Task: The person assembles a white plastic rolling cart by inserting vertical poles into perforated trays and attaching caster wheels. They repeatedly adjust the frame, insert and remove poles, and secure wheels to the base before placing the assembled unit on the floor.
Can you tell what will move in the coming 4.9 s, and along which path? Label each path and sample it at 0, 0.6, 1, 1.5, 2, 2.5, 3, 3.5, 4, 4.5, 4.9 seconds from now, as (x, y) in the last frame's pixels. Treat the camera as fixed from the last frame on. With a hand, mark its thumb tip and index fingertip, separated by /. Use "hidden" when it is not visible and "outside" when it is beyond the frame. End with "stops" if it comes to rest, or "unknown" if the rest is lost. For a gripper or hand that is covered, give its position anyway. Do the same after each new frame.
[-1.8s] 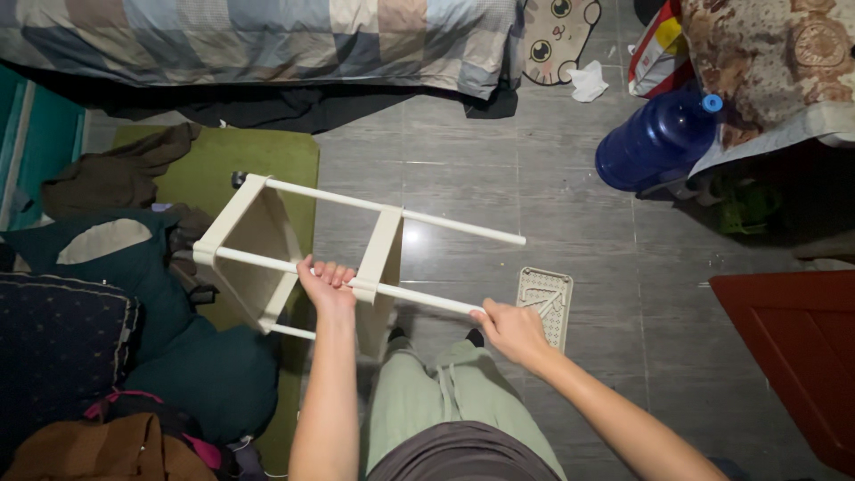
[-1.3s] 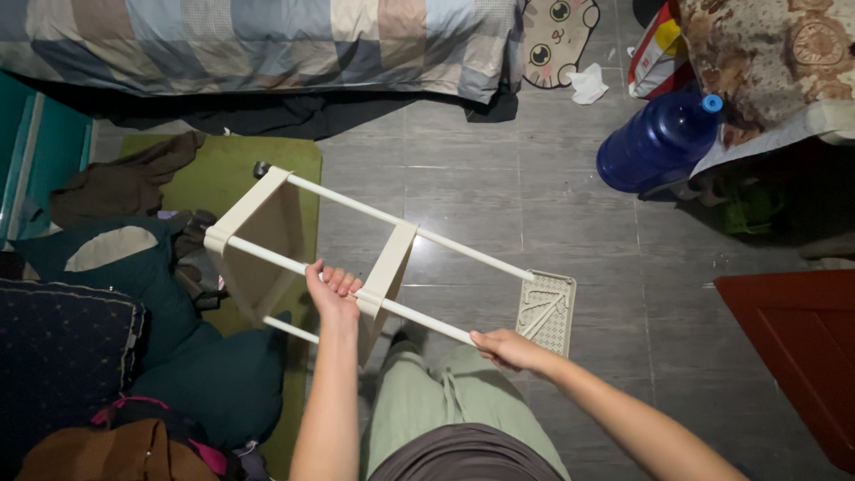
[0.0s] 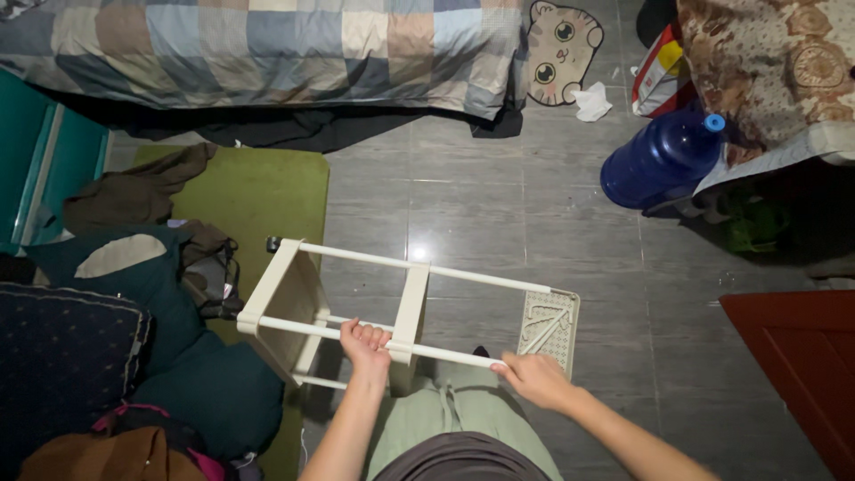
white plastic rolling cart: (374, 318) (374, 286) (378, 262) (379, 294) (377, 273) (377, 271) (378, 282) (387, 273) (387, 263) (393, 253) (396, 244)
left hand: (355, 318)/(356, 339) (348, 300)/(350, 324) (363, 270)/(361, 295) (365, 286)/(362, 310) (360, 284)/(360, 307) (366, 276)/(366, 300) (404, 288)/(393, 281) (420, 297)/(399, 286) (420, 299)/(402, 280) (391, 283)/(404, 272) (398, 280)/(401, 264)
right hand: (495, 367)/(513, 373) (476, 350)/(478, 341) (475, 320)/(491, 323) (473, 335)/(490, 356) (468, 336)/(456, 323) (445, 327)/(465, 328) (452, 309)/(462, 310) (440, 320)/(454, 318) (441, 316)/(449, 329) (439, 310)/(457, 334) (458, 314)/(468, 314)

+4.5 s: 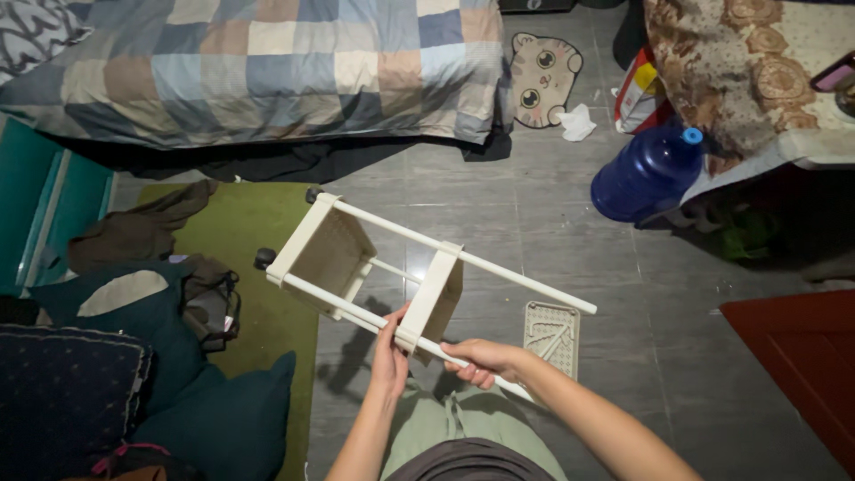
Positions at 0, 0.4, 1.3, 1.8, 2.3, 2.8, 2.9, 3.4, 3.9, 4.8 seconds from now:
white plastic rolling cart: (394, 289) (397, 279) (382, 278) (383, 258) (381, 270) (381, 279) (380, 282) (382, 276) (386, 262) (388, 265)
left hand: (394, 318)/(406, 307) (401, 315)/(402, 299) (405, 310)/(404, 292) (392, 313)/(394, 295) (400, 303)/(397, 286) (404, 298)/(398, 283) (410, 300)/(408, 283) (411, 309)/(408, 289) (404, 310)/(404, 292) (420, 295)/(416, 278)
right hand: (442, 343)/(461, 367) (461, 346)/(472, 345) (445, 325)/(464, 336) (431, 332)/(455, 357) (443, 349)/(451, 330) (458, 319)/(477, 313) (465, 317)/(488, 314) (462, 328)/(483, 340) (454, 327)/(483, 352) (453, 307)/(467, 312)

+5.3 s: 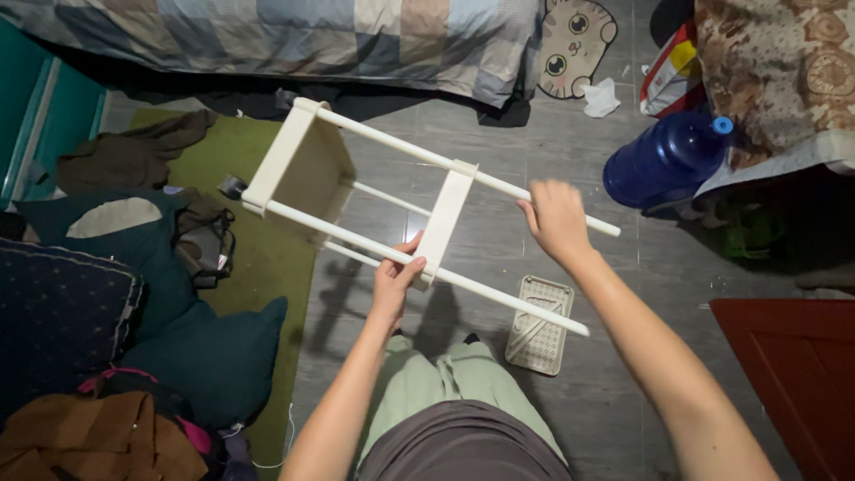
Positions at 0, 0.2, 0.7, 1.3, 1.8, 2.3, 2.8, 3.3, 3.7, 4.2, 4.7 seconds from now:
white plastic rolling cart: (398, 214) (399, 216) (402, 221) (398, 221) (392, 231) (391, 233) (391, 242) (387, 232) (391, 238) (418, 238) (449, 256)
left hand: (422, 262)/(419, 242) (422, 267)/(420, 248) (402, 272)/(407, 253) (406, 266)/(407, 248) (397, 276)/(398, 257) (393, 278)/(394, 263) (399, 262)/(395, 255) (409, 251)/(402, 244) (412, 261)/(404, 248) (418, 290)/(392, 243) (395, 270)/(394, 272)
right hand: (516, 205)/(530, 192) (514, 212)/(534, 215) (520, 219)/(540, 245) (513, 217)/(522, 224) (502, 234)/(513, 236) (498, 239)/(504, 252) (479, 258)/(493, 220) (458, 291)/(464, 284) (447, 292)/(452, 307) (467, 253)/(460, 276) (533, 176)/(507, 185)

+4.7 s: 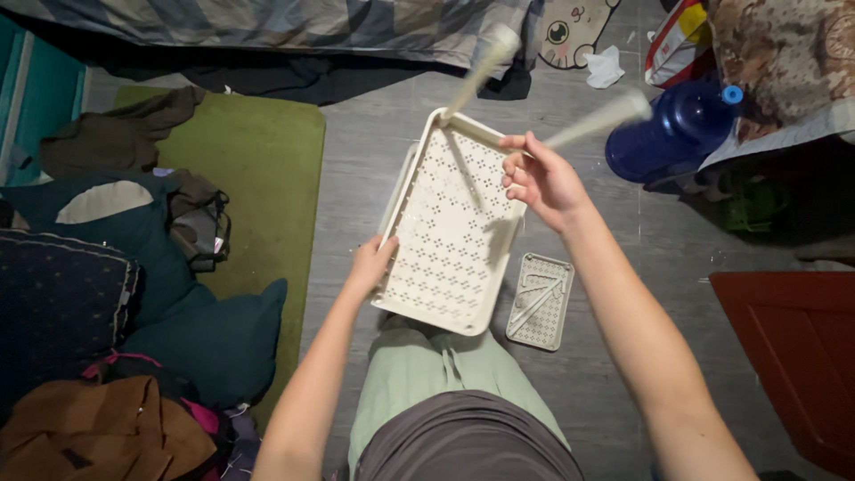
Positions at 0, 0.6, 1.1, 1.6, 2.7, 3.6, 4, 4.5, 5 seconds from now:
white plastic rolling cart: (448, 224) (463, 213) (469, 221) (452, 185) (492, 186) (417, 183) (440, 171) (452, 158) (482, 144)
left hand: (394, 242)/(393, 244) (407, 212)/(419, 217) (437, 204)/(441, 196) (510, 217)/(495, 185) (384, 184)/(401, 187) (476, 201)/(472, 187) (318, 199)/(327, 186) (320, 189)/(349, 202) (353, 182)/(362, 202)
right hand: (533, 137)/(506, 148) (541, 241)/(515, 238) (552, 198)/(528, 202) (485, 240)/(493, 212) (597, 181)/(592, 189) (474, 220)/(468, 212) (502, 186)/(487, 193) (603, 162)/(573, 182) (583, 171)/(566, 181)

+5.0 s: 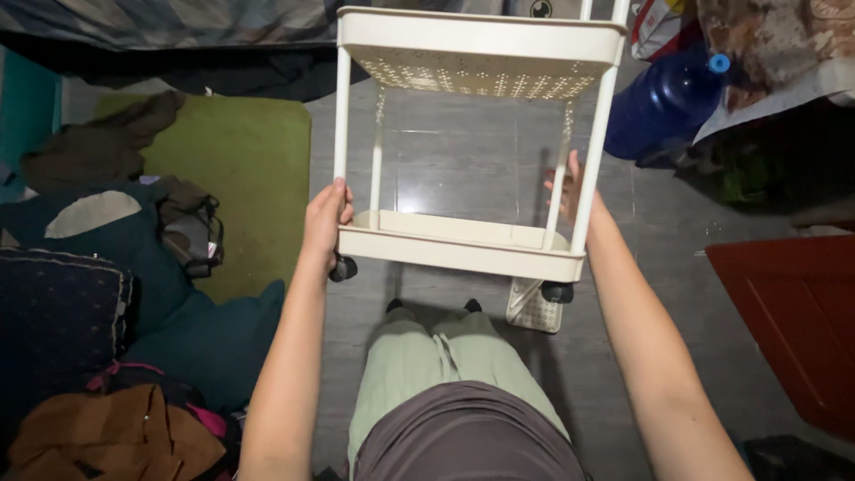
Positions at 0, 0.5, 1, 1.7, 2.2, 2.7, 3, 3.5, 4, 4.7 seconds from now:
white plastic rolling cart: (470, 134) (459, 195) (459, 189) (450, 146) (446, 156) (452, 222) (454, 240) (450, 218) (454, 215) (444, 213)
left hand: (339, 180)/(350, 200) (326, 155)/(340, 153) (340, 150)/(341, 136) (357, 202)/(352, 188) (352, 216)/(350, 201) (310, 184)/(366, 194) (317, 177)/(368, 190) (326, 170)/(360, 175) (362, 200)/(368, 199) (302, 151)/(356, 171)
right hand: (576, 156)/(561, 166) (566, 169)/(546, 180) (569, 165)/(556, 159) (541, 203)/(537, 201) (538, 204)/(546, 189) (587, 175)/(545, 187) (593, 166)/(554, 183) (578, 152)/(550, 161) (555, 172)/(541, 178) (579, 141)/(543, 152)

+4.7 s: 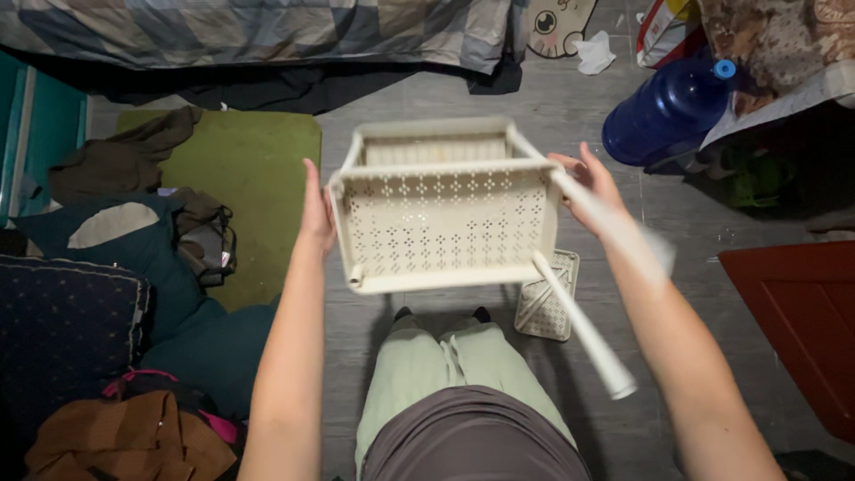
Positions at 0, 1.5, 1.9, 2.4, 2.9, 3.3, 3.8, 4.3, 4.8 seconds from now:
white plastic rolling cart: (445, 218) (441, 243) (432, 250) (448, 239) (446, 236) (429, 243) (430, 250) (425, 258) (402, 239)
left hand: (306, 160)/(359, 179) (365, 205)/(373, 207) (374, 228)/(354, 223) (364, 242)/(348, 236) (343, 317)/(345, 319) (349, 362)/(352, 367) (346, 374)/(351, 378) (361, 356)/(366, 364) (411, 294)/(414, 257)
right hand: (576, 145)/(541, 157) (595, 265)/(601, 246) (571, 279)/(573, 271) (550, 260)/(549, 258) (523, 268)/(527, 267) (500, 271)/(505, 273) (498, 282)/(499, 281) (491, 282)/(501, 285) (518, 279)/(526, 276)

